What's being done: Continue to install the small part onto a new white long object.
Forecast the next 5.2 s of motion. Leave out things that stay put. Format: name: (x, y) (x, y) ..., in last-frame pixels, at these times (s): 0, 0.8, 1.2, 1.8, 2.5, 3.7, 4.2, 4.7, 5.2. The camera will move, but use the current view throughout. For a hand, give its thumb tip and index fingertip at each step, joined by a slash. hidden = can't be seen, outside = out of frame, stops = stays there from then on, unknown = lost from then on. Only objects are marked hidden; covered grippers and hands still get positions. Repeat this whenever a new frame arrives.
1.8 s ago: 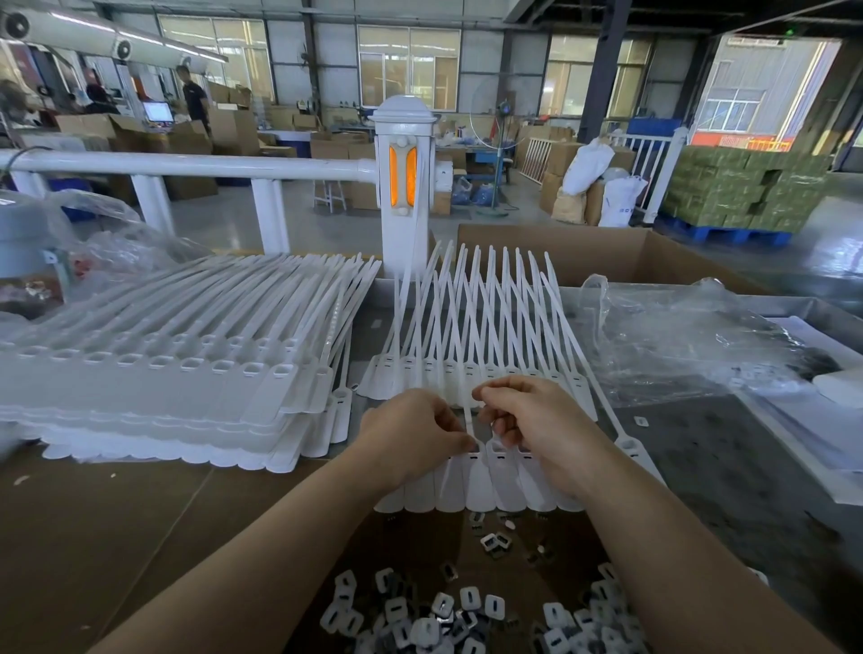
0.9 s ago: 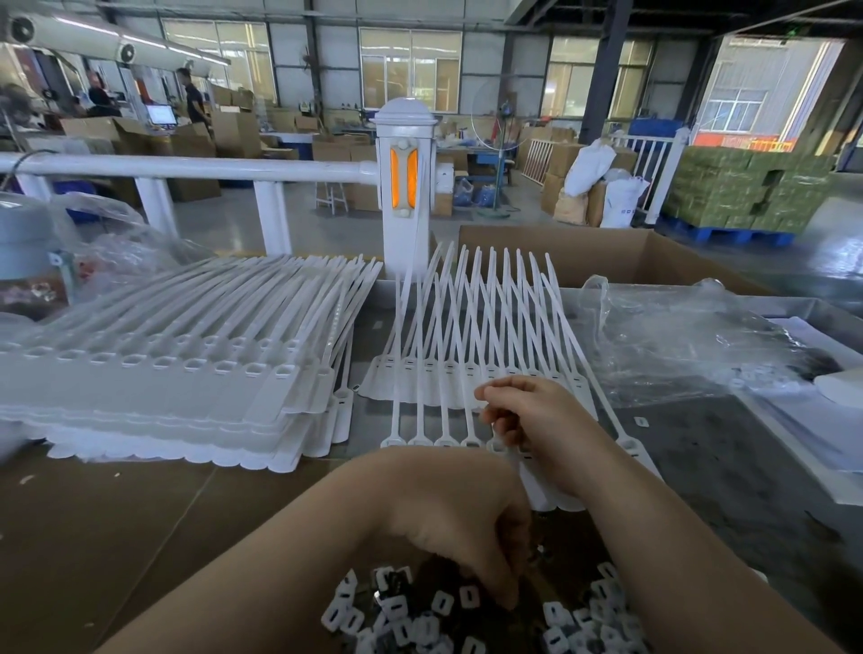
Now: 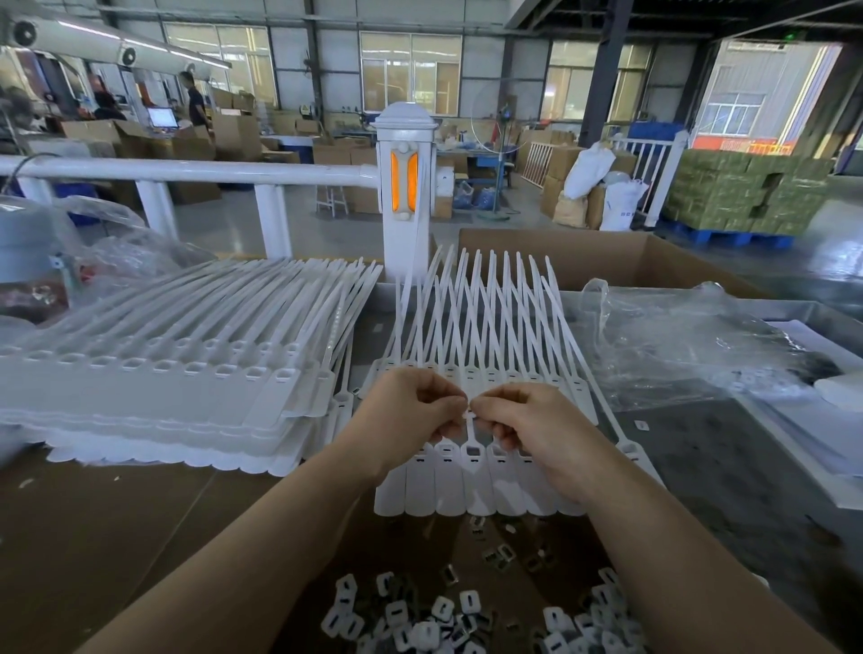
strip of white plastic seal ties: (480, 434) (483, 426) (484, 426) (484, 426) (484, 427) (475, 414) (476, 414) (477, 413) (479, 425)
small white slotted cap: (468, 407) (475, 446) (476, 447) (477, 449) (477, 454) hidden hidden hidden (454, 438)
small metal locking clip: hidden hidden hidden (507, 550) (507, 550) hidden (505, 559) (506, 535) (466, 396)
left hand: (462, 401)/(466, 403) (478, 431)/(471, 440) (475, 432)/(467, 443) (476, 438)/(463, 444) (481, 443)/(462, 441) (516, 563)/(530, 535) (518, 547)/(516, 528) (510, 523)/(498, 523) (461, 396)/(462, 390)

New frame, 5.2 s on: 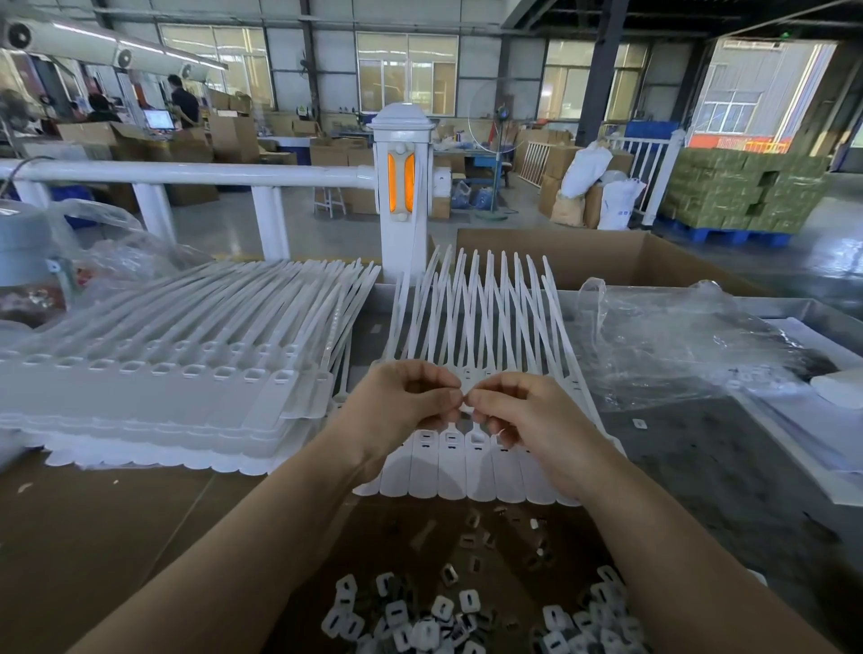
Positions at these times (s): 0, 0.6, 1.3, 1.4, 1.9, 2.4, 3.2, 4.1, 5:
small metal locking clip: (464, 398) (467, 397) (469, 401) (471, 404) (473, 439) (475, 442) hidden hidden hidden
left hand: (458, 398)/(459, 392) (456, 386)/(464, 394) (461, 400)/(464, 411) (464, 406)/(463, 413) (460, 443)/(460, 436) (464, 439)/(478, 430) (487, 501)/(486, 490) (539, 553)/(547, 544) (423, 395)/(424, 402)
right hand: (469, 395)/(464, 400) (478, 401)/(465, 411) (474, 394)/(462, 404) (477, 398)/(467, 408) (472, 421)/(473, 433) (474, 429)/(478, 434) (483, 412)/(481, 412) (486, 417)/(482, 418) (391, 529)/(381, 503)

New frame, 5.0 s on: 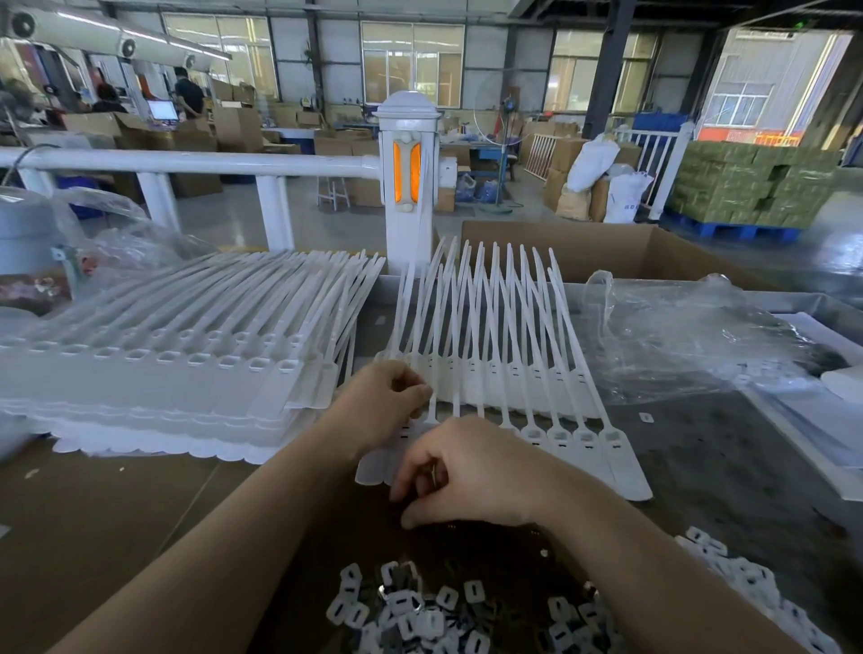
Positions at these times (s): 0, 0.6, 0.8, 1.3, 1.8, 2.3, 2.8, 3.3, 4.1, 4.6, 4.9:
small metal locking clip: (399, 516) (446, 396) (468, 382) (467, 388) (491, 394) (487, 424) (488, 431) stops
left hand: (429, 388)/(429, 395) (437, 378)/(440, 385) (447, 376)/(455, 385) (459, 387)/(462, 397) (478, 422)/(471, 412) (452, 420)/(457, 413) (450, 425)/(473, 406) (451, 426)/(474, 408) (442, 417)/(459, 408) stops
right hand: (396, 520)/(386, 494) (448, 393)/(447, 399) (475, 379)/(468, 387) (479, 378)/(466, 391) (491, 387)/(492, 407) (489, 411)/(493, 427) (488, 419)/(494, 435) (486, 417)/(480, 420) (363, 608)/(322, 573) (391, 558)/(380, 549) (413, 518)/(400, 519)

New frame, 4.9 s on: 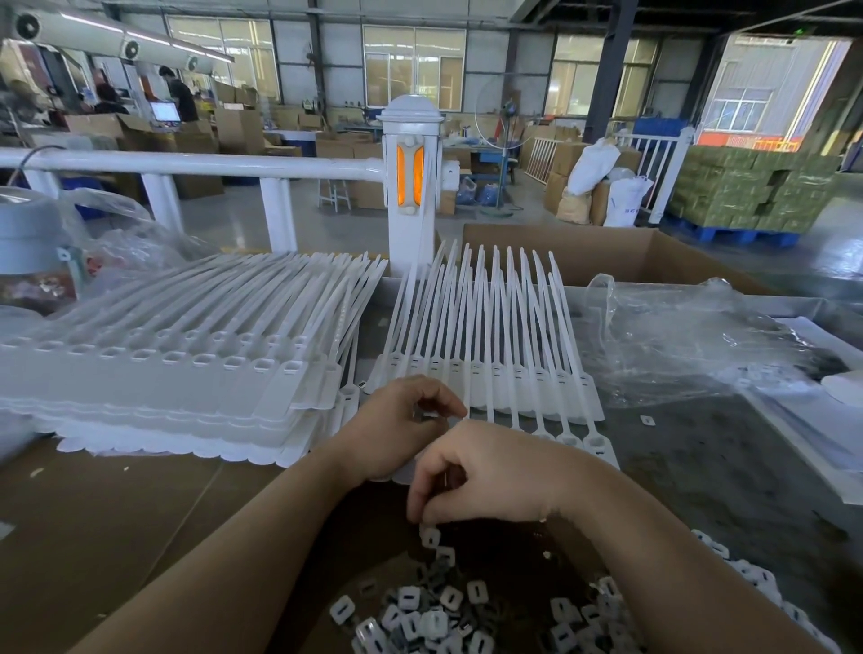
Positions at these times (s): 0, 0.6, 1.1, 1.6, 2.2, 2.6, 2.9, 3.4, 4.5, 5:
small white slotted cap: hidden hidden (426, 555) (421, 559) (468, 376) (461, 382) (466, 378) (475, 429) (492, 432) (494, 439)
left hand: (443, 420)/(464, 411) (443, 420)/(463, 413) (442, 421)/(464, 414) (442, 419)/(466, 414) (461, 374)/(467, 394) (457, 372)/(465, 390) (459, 372)/(465, 388) (472, 424)/(477, 422) (472, 437)/(495, 417) (473, 436)/(505, 425)
right hand: (417, 518)/(404, 519) (422, 525)/(405, 518) (421, 546)/(394, 538) (417, 553)/(408, 547) (468, 376)/(472, 372) (461, 387)/(463, 377) (475, 370)/(469, 367) (494, 412)/(489, 418) (508, 410)/(495, 420) (501, 405)/(490, 413)

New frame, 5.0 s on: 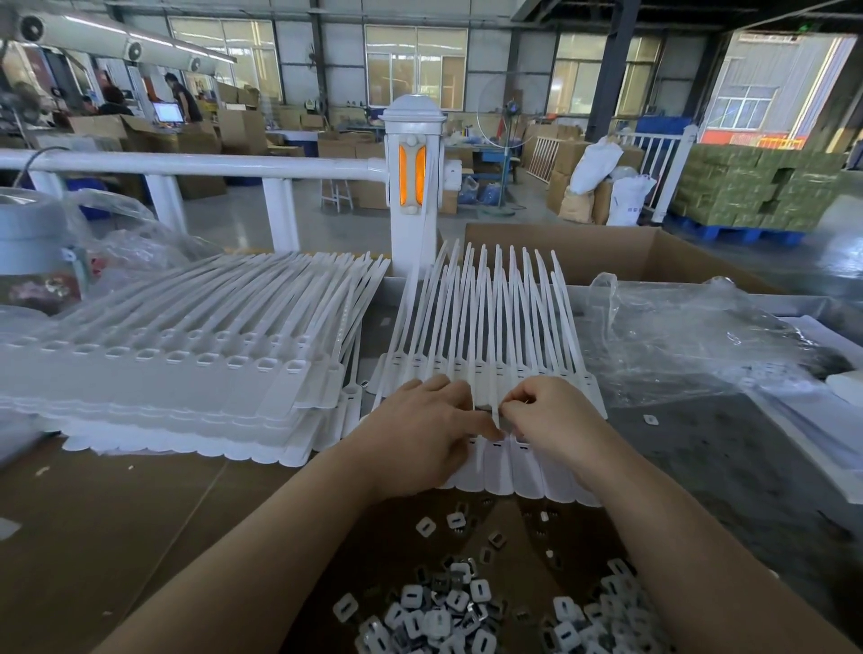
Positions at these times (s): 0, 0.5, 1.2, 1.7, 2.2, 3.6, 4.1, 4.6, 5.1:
small white slotted cap: (496, 438) hidden hidden (468, 435) stops
small white slotted cap: (426, 526) (426, 527) (427, 522) (474, 380) (474, 374) (471, 431) (479, 426) (491, 438) (491, 438)
left hand: (475, 436)/(508, 425) (468, 450)/(484, 433) (466, 452)/(482, 434) (464, 377)/(474, 393) (459, 383)/(469, 374) (465, 428)/(478, 422) (470, 431)/(484, 428) (465, 432)/(485, 427) (456, 434)/(471, 431)
right hand: (503, 404)/(492, 412) (417, 528)/(404, 511) (421, 518)/(425, 509) (471, 384)/(476, 382) (478, 369)/(477, 369) (472, 417)/(477, 422) (482, 398)/(483, 403) (485, 397)/(481, 400) (447, 500)/(443, 495)

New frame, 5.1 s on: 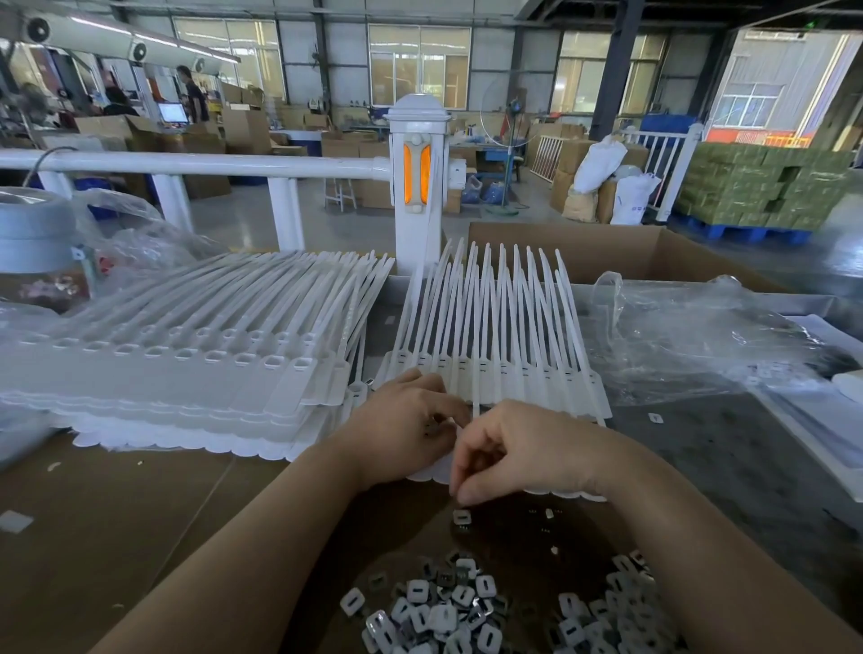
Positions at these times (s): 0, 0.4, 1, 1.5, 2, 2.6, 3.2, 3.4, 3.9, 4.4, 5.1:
strip of white plastic seal ties: (494, 403) (496, 413) (493, 379) (496, 419) stops
small metal locking clip: hidden (426, 570) (444, 445) (481, 386) (478, 383) (492, 394) (519, 433) stops
left hand: (461, 431)/(476, 427) (459, 429)/(480, 424) (461, 427)/(466, 441) (476, 377)/(481, 399) (472, 381)/(474, 397) (472, 394)/(475, 401) (470, 421)/(474, 410) (471, 421)/(475, 410) (473, 422)/(475, 409) (470, 518)/(478, 497) (481, 502)/(480, 491)
right hand: (452, 495)/(448, 490) (424, 571)/(402, 554) (439, 451)/(438, 451) (480, 389)/(479, 378) (488, 373)/(481, 365) (492, 389)/(488, 402) (521, 425)/(520, 432) (524, 428)/(520, 435) (530, 425)/(514, 428) (522, 417)/(511, 417) (523, 410)/(510, 410)

